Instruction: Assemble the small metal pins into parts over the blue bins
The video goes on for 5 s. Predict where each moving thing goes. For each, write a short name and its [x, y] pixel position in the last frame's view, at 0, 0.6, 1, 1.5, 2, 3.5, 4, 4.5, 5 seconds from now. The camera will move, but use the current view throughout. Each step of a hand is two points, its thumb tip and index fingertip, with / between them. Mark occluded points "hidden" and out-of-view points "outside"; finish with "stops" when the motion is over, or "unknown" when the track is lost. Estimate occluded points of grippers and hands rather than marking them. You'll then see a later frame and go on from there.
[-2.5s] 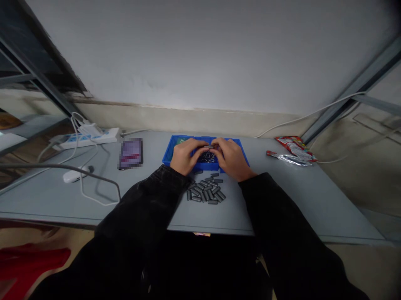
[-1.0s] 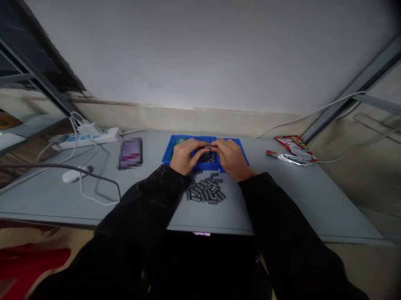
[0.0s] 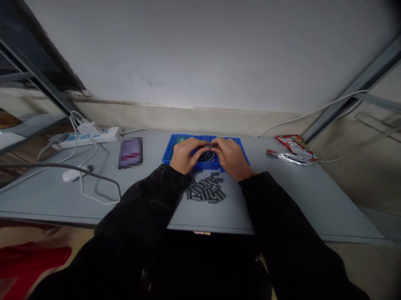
small dark grey cylindrical part: [210, 146] [210, 146] [210, 145] [211, 145] [212, 145] [225, 152] stops
small dark grey cylindrical part: hidden hidden hidden hidden hidden hidden [210, 174] [216, 166] [212, 145]
left hand: [208, 149]/[209, 145] [208, 149]/[209, 145] [208, 148]/[209, 145] [208, 148]/[209, 145] [208, 147]/[209, 145] [213, 178]/[212, 173] [212, 177]/[212, 174] [213, 169]/[215, 166] [208, 149]/[210, 145]
right hand: [212, 148]/[210, 148] [212, 148]/[211, 147] [212, 148]/[208, 146] [211, 149]/[207, 146] [211, 149]/[208, 145] [231, 142]/[231, 144] [231, 147]/[232, 140] [231, 148]/[231, 142] [238, 147]/[233, 142]

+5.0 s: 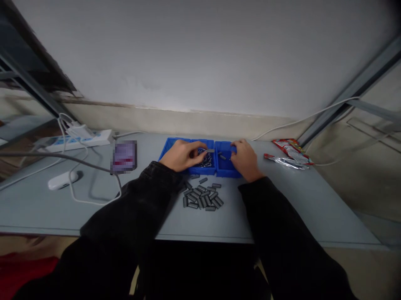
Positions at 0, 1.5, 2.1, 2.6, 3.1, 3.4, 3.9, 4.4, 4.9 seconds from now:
right hand: [235, 152]/[230, 147] [210, 154]/[205, 152] stops

